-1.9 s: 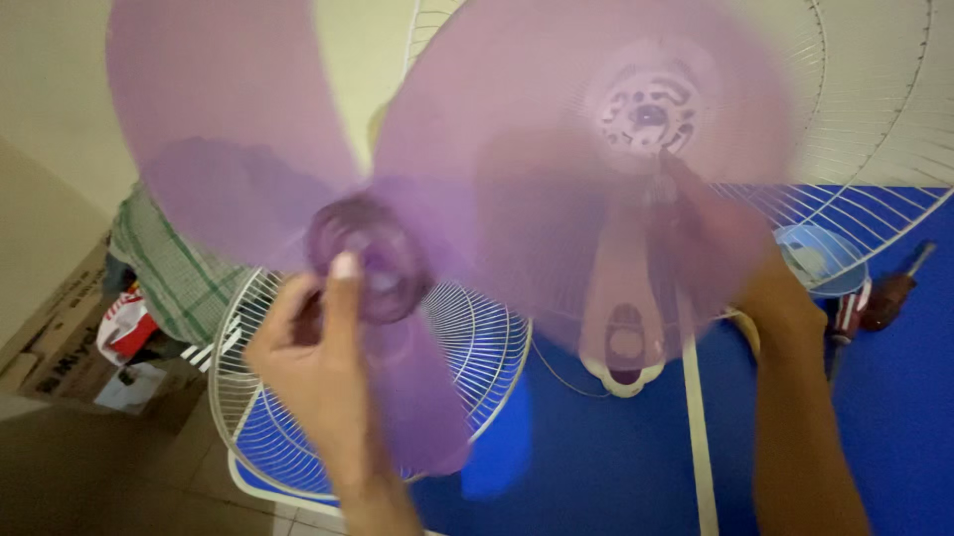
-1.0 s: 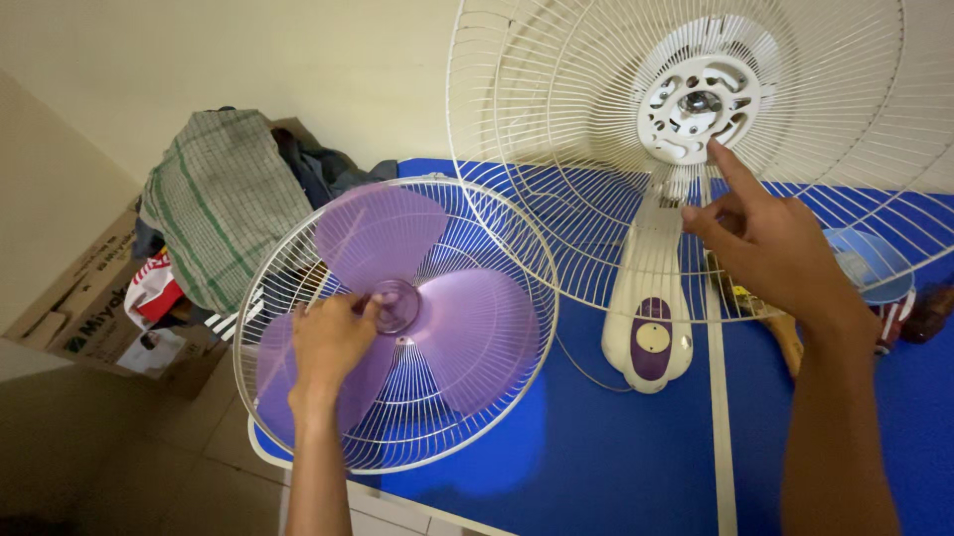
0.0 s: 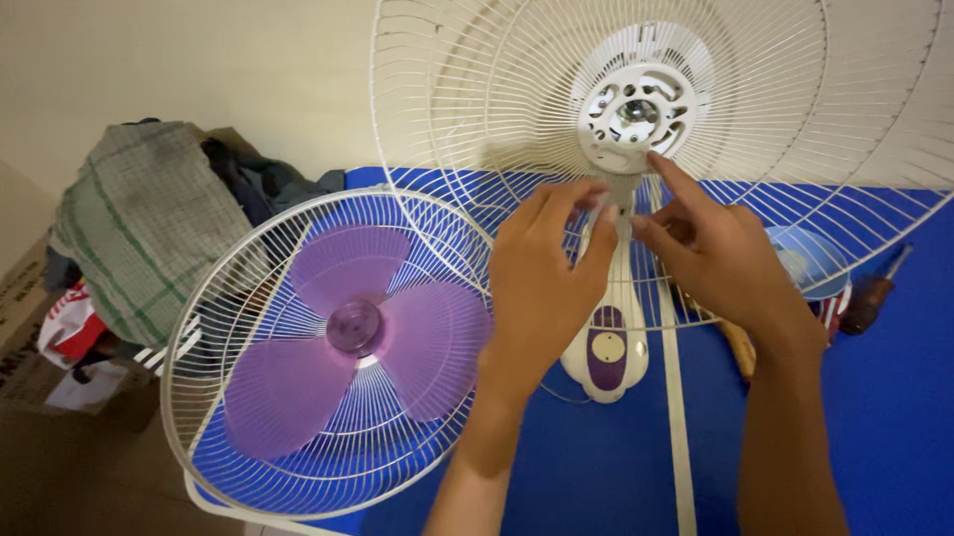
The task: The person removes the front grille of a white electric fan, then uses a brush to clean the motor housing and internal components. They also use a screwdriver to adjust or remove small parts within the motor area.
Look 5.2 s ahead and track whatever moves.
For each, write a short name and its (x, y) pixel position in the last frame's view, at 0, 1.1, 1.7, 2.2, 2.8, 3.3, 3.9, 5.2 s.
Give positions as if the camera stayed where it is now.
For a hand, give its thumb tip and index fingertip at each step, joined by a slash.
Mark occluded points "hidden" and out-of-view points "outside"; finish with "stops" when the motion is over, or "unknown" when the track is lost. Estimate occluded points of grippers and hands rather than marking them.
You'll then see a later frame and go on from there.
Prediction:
white wire rear grille with slotted hub: (638, 116) (646, 116) (650, 115) (650, 123) (640, 119) (657, 102) (667, 98) (657, 103)
left hand: (612, 212)/(601, 187) (678, 181)/(635, 101) (670, 181)/(643, 103) (673, 180)/(645, 109) (678, 179)/(642, 106) (670, 166)/(645, 107) (642, 167)/(636, 104) (388, 194)/(442, 221)
right hand: (638, 231)/(657, 154) (842, 152)/(826, 135) (911, 173)/(915, 148) (951, 148)/(911, 149) outside/(895, 162) outside/(902, 164) outside/(906, 164) outside/(902, 172)

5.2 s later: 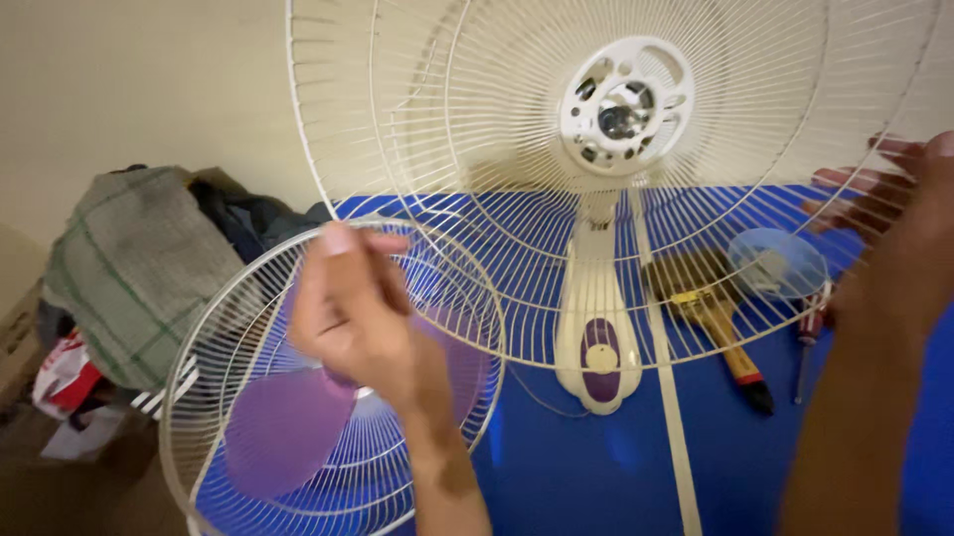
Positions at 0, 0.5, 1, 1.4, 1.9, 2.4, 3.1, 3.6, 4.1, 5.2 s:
white wire rear grille with slotted hub: (626, 107) (525, 132) (249, 309) (296, 353) (313, 361) (307, 372) stops
wide paintbrush with wooden handle: (707, 310) (707, 310) (707, 310) (707, 310) (707, 310) (707, 310) (707, 310) (683, 307) (685, 260) (676, 206)
white fan body with motor housing: (595, 241) (595, 241) (595, 241) (595, 241) (595, 241) (595, 241) (595, 241) (562, 213) (583, 226) (571, 237)
left hand: (331, 230)/(395, 251) (299, 342)/(288, 301) (96, 528)/(101, 487) (136, 506)/(141, 485) (144, 493)/(104, 486) (404, 461)/(398, 439) (573, 221)/(497, 183) (580, 205)/(488, 161) (562, 199)/(498, 158) (557, 195)/(522, 153)
right hand: (938, 172)/(877, 163) (860, 175)/(803, 161) (498, 298)/(496, 218) (477, 325)/(471, 279) (482, 322)/(487, 302) (493, 334)/(499, 297) (816, 199)/(789, 255) (698, 361)/(706, 342) (707, 282)/(720, 263) (713, 278)/(745, 200)

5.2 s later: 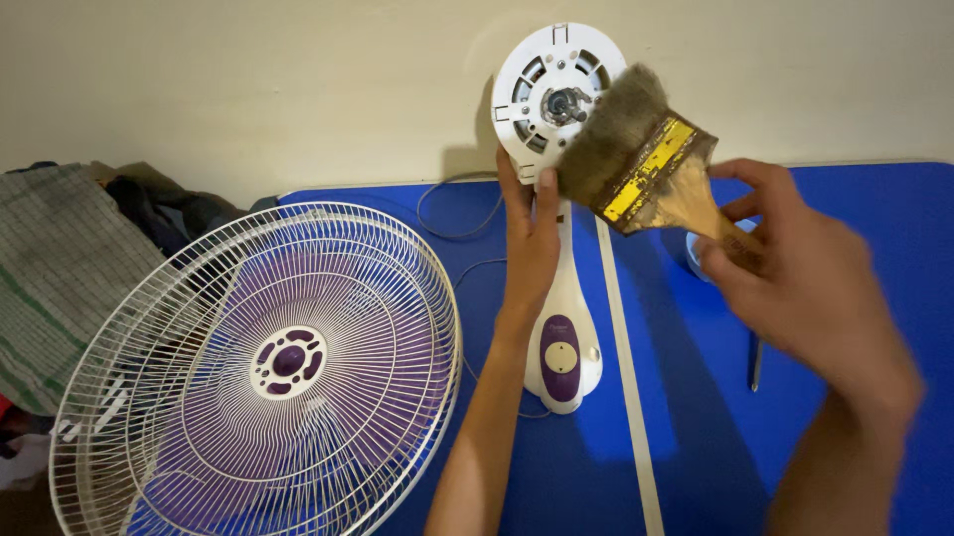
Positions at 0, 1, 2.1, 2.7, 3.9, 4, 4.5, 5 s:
wide paintbrush with wooden handle: (666, 182) (685, 171) (688, 156) (700, 155) (644, 189) (677, 152) (639, 170) (759, 125)
white fan body with motor housing: (562, 216) (561, 220) (567, 219) (567, 219) (565, 236) (568, 220) stops
left hand: (548, 175)/(509, 135) (525, 167)/(512, 136) (522, 163)/(530, 136) (523, 166)/(529, 144) (521, 167)/(525, 134) (526, 169)/(525, 141) (507, 177)/(522, 142) (529, 172)/(522, 138)
right hand: (701, 251)/(729, 175) (670, 216)/(717, 109) (676, 203)/(734, 95) (681, 197)/(745, 84) (653, 219)/(690, 130) (670, 193)/(727, 101) (640, 205)/(687, 114) (747, 160)/(840, 81)

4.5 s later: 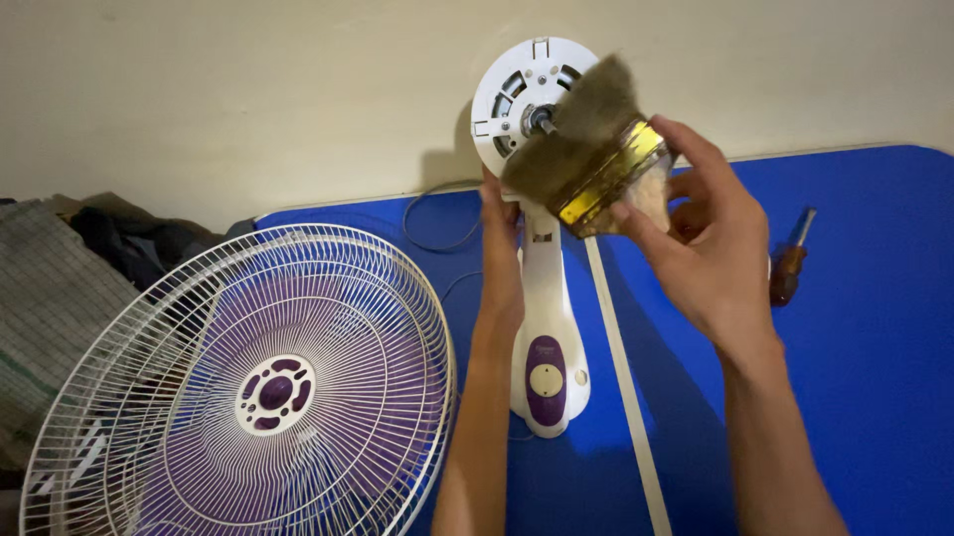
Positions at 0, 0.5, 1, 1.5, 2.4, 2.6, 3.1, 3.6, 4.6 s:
wide paintbrush with wooden handle: (614, 179) (731, 129) (677, 156) (618, 190) (647, 182) (644, 189) (641, 188) (630, 201) (633, 207)
white fan body with motor housing: (543, 232) (548, 231) (551, 231) (545, 236) (553, 232) (556, 229) (553, 233) (550, 236) (568, 246)
left hand: (484, 189)/(496, 152) (505, 183)/(496, 149) (499, 186)/(499, 158) (493, 187)/(498, 153) (519, 183)/(468, 130) (514, 184)/(468, 121) (509, 188)/(470, 125) (512, 185)/(473, 121) (575, 216)/(569, 121)
right hand: (617, 211)/(657, 119) (718, 162)/(800, 81) (668, 194)/(716, 103) (626, 224)/(655, 130) (684, 245)/(698, 151) (671, 264)/(665, 166) (652, 259)/(654, 177) (646, 263)/(648, 190) (659, 262)/(656, 182)

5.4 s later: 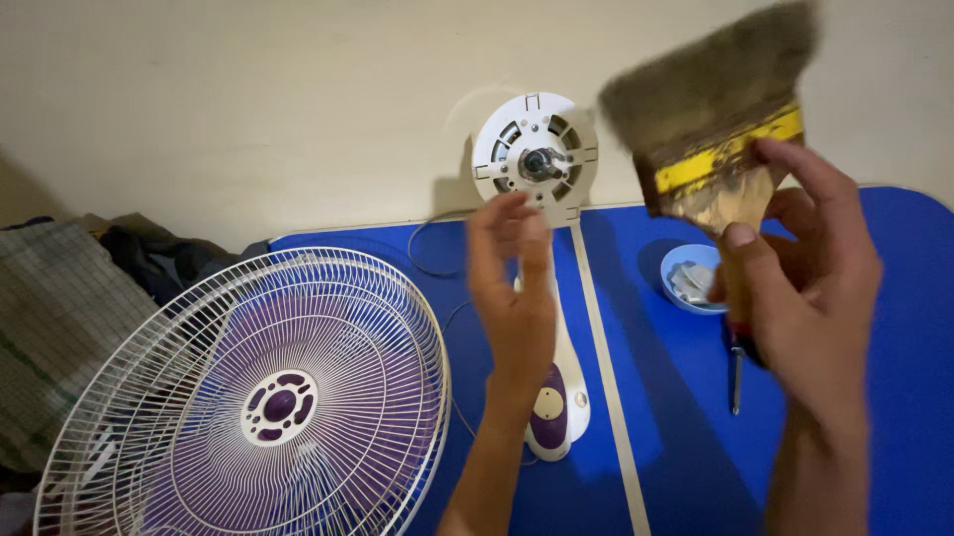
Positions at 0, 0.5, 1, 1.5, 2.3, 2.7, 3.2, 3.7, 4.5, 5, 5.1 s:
wide paintbrush with wooden handle: (727, 167) (411, 181) (468, 227) (451, 231) (470, 234) (477, 236) (476, 227) (482, 234) (514, 262) (502, 243) (496, 246)
white fan body with motor housing: (552, 268) (552, 268) (534, 270) (526, 265) (525, 270) (527, 270) (527, 267) (527, 270) (526, 331) (526, 306) (529, 296)
left hand: (537, 228)/(527, 195) (435, 221)/(379, 178) (534, 259)/(427, 166) (495, 235)/(413, 171) (520, 230)/(440, 174) (522, 235)/(446, 176) (520, 225)/(442, 167) (529, 233)/(457, 173) (552, 276)/(506, 204) (546, 248)/(486, 172) (534, 254)/(476, 183)
right hand: (729, 235)/(762, 156) (623, 227)/(621, 210) (552, 205)/(544, 157) (559, 200)/(542, 159) (552, 198)/(544, 163) (555, 195)/(547, 164) (555, 198)/(544, 162) (569, 213)/(542, 162) (564, 192)/(550, 161) (566, 205)/(558, 164) (566, 201)/(553, 162)

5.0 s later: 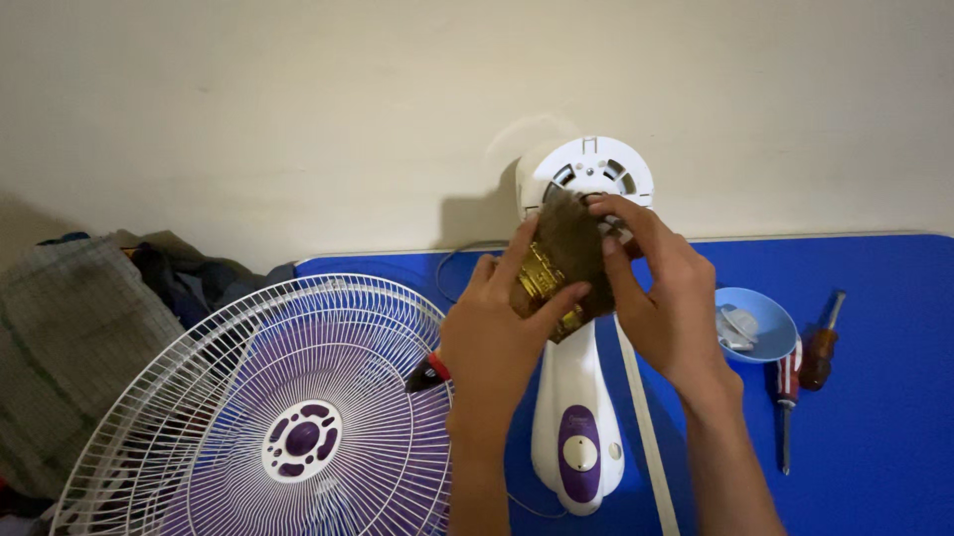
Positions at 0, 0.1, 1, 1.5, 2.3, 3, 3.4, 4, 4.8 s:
wide paintbrush with wooden handle: (543, 277) (535, 279) (517, 268) (522, 280) (517, 265) (532, 271) (532, 280) (533, 298) (519, 271)
white fan body with motor housing: (571, 345) (576, 336) (585, 310) (584, 320) (584, 305) (579, 321) (577, 324) (573, 354) (576, 316)
left hand: (588, 284)/(529, 206) (574, 289)/(517, 217) (562, 276)/(499, 199) (558, 288)/(498, 222) (557, 265)/(489, 206) (575, 269)/(508, 205) (572, 281)/(509, 216) (573, 312)/(518, 232) (569, 268)/(497, 202)

